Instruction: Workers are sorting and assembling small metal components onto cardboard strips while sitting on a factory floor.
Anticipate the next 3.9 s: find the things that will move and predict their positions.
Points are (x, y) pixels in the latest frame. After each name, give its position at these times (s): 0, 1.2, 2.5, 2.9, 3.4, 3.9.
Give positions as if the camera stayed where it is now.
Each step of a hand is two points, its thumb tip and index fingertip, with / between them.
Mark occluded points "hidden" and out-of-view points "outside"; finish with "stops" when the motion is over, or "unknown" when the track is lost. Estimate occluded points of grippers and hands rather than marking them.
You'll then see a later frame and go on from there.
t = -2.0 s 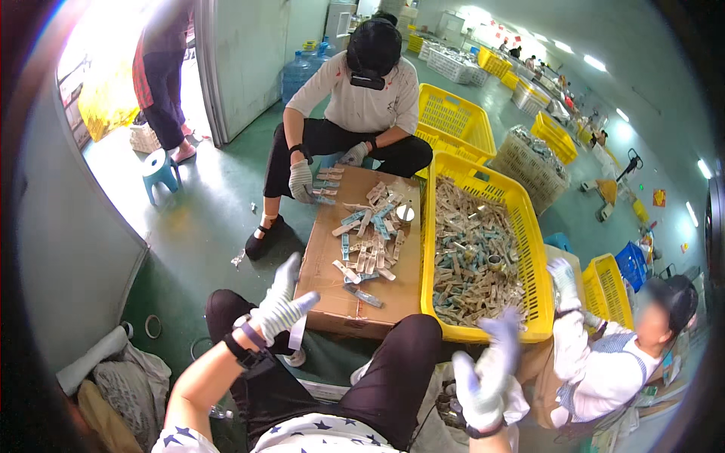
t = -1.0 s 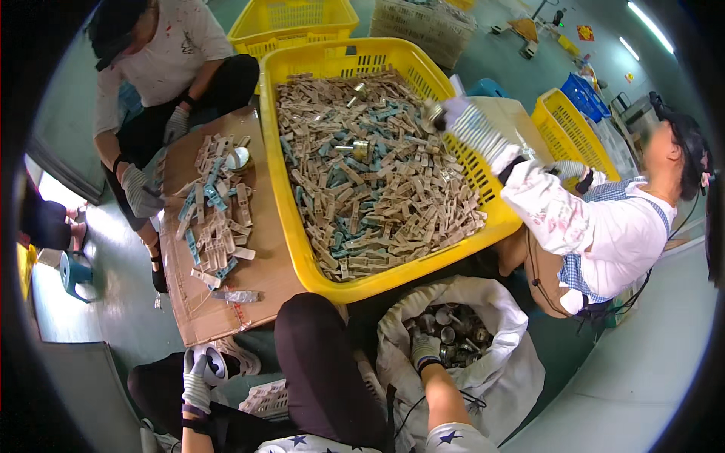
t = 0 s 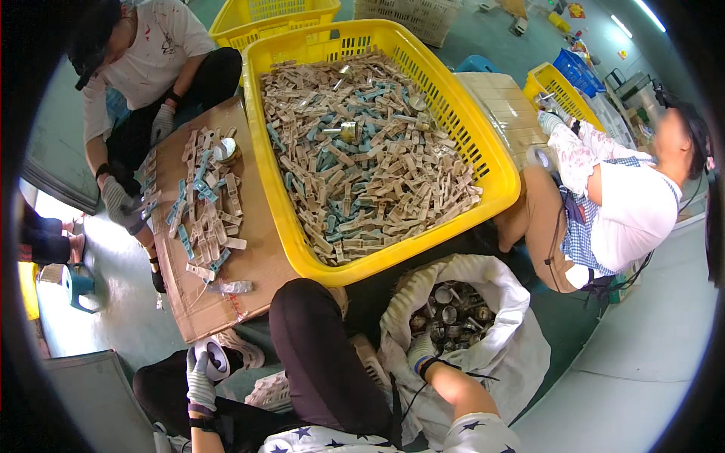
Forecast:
roll of white tape: (213, 360) (204, 370) (203, 359) (203, 360) (216, 363) (228, 365)
bunch of round metal parts: hidden hidden hidden (306, 292) (233, 175) (236, 160)
left hand: (202, 356)/(198, 345) (195, 365)/(194, 358) (203, 359)/(201, 355) (206, 351)/(202, 342) (218, 353)/(211, 346) (219, 364)/(206, 352)
right hand: (412, 339)/(413, 327) (383, 292)/(388, 285) (427, 312)/(429, 310) (318, 269)/(309, 245) (226, 160)/(225, 151) (232, 144)/(236, 136)

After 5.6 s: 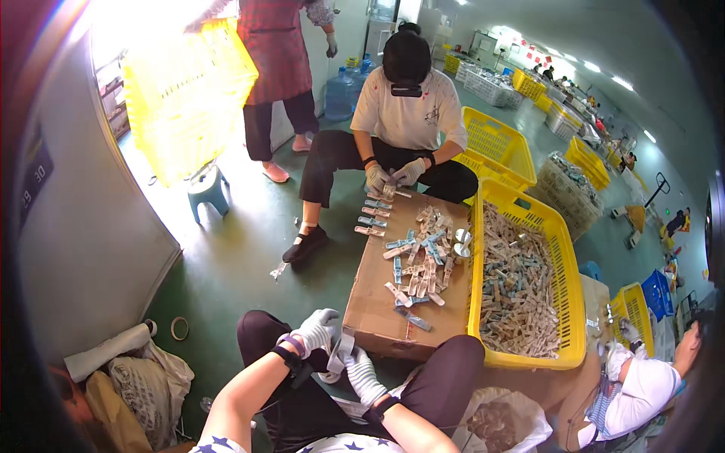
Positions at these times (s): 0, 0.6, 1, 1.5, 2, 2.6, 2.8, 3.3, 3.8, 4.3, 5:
flat metal knife: (413, 318) (413, 318) (413, 318) (413, 318) (403, 312) (398, 317) stops
left hand: (337, 331)/(339, 320) (345, 347)/(352, 338) (346, 348)/(354, 338) (348, 346)/(352, 341) (350, 342)/(353, 340) (348, 344)/(352, 341) (353, 344)/(354, 343) (351, 344)/(350, 346) (352, 344)/(352, 345) (352, 344)/(353, 344) (352, 348)/(355, 340)
right hand: (342, 352)/(346, 346) (343, 352)/(338, 353) (339, 348)/(332, 347) (375, 337)/(383, 326) (413, 323)/(416, 316) (398, 330)/(402, 328) stops

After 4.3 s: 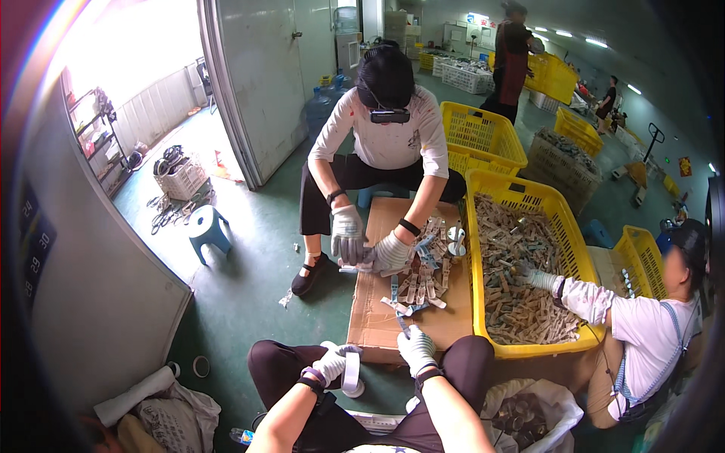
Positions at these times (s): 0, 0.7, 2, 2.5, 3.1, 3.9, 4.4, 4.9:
flat metal knife: (403, 325) (402, 326) (403, 328) (403, 328) (362, 342) (357, 345) (358, 345) hidden
left hand: (361, 358)/(362, 359) (362, 362)/(365, 354) (365, 360)/(366, 353) (365, 363)/(366, 354) (366, 361)/(366, 354) (362, 373)/(368, 357) stops
right hand: (405, 337)/(411, 337) (405, 336)/(411, 336) (406, 336)/(412, 337) (406, 337)/(413, 338) (377, 344)/(381, 345) (373, 347)/(378, 348) (368, 350)/(370, 349) (409, 334)/(409, 327)

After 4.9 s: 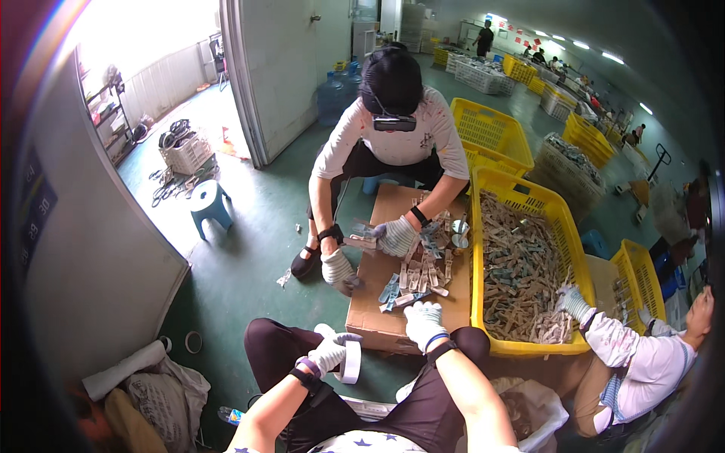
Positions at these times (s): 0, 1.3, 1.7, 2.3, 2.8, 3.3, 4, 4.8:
roll of white tape: (350, 361) (390, 344) (385, 346) (377, 337) (366, 346) (355, 356) (348, 369) (367, 364)
left hand: (360, 354)/(362, 342) (398, 266)/(379, 245) (396, 217)/(382, 215) (393, 224)/(364, 209) (393, 226)/(360, 209) (402, 226)/(368, 209) (392, 229)/(356, 215) (409, 228)/(386, 210)
right hand: (410, 320)/(410, 313) (382, 366)/(373, 354) (365, 368)/(364, 351) (407, 352)/(406, 339) (431, 368)/(431, 356) (496, 379)/(495, 369) (485, 312)/(483, 300) (361, 382)/(355, 363)

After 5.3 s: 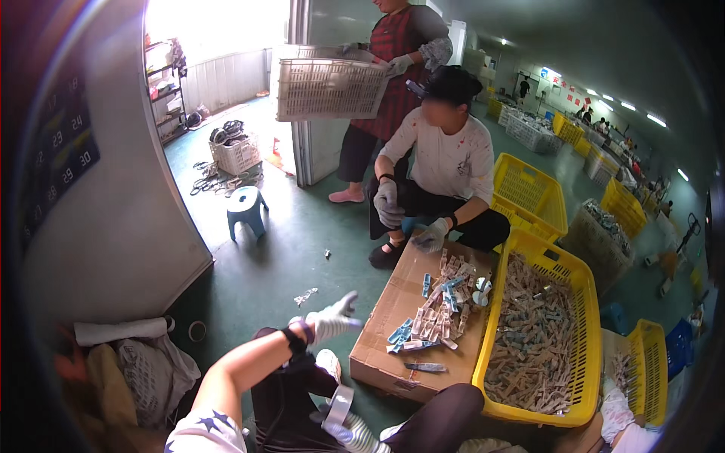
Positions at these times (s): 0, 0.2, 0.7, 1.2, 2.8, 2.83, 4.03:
roll of white tape: (339, 407) (335, 407) (347, 387) stops
flat metal knife: (426, 367) (426, 367) (426, 367) (426, 367) (426, 367) (426, 367) (408, 367)
left hand: (364, 328)/(356, 296) (348, 374)/(359, 349) (355, 373)/(366, 373) (343, 376)/(360, 370) (353, 376)/(359, 372) (351, 376)/(359, 372) (345, 380)/(358, 373)
right hand: (331, 423)/(326, 406) (328, 416)/(322, 406) (360, 379)/(350, 375) (346, 379)/(339, 374) (428, 390)/(461, 358) (422, 384)/(450, 357) (417, 367)/(421, 366)

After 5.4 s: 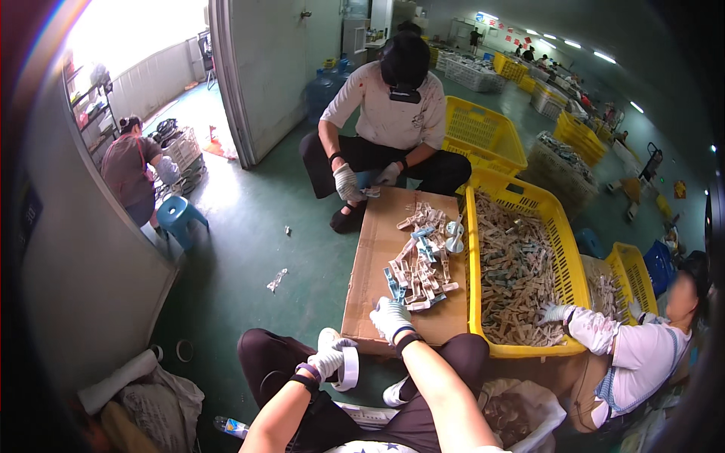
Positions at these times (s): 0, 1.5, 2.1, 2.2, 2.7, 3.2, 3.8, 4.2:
bunch of round metal parts: hidden hidden hidden hidden (504, 410) (482, 307) (466, 275) (461, 261)
left hand: (355, 358)/(354, 347) (337, 349)/(342, 350) (339, 350)/(343, 348) (344, 352)/(346, 348) (352, 354)/(351, 350) (353, 352)/(349, 339) (361, 360)/(361, 352) (361, 362)/(360, 355)
right hand: (377, 313)/(382, 311) (479, 425)/(477, 424) (484, 423)/(489, 420) (479, 427)/(485, 424) (513, 418)/(515, 418) (504, 306)/(504, 302) (468, 266)/(478, 263) (464, 252)/(471, 249)

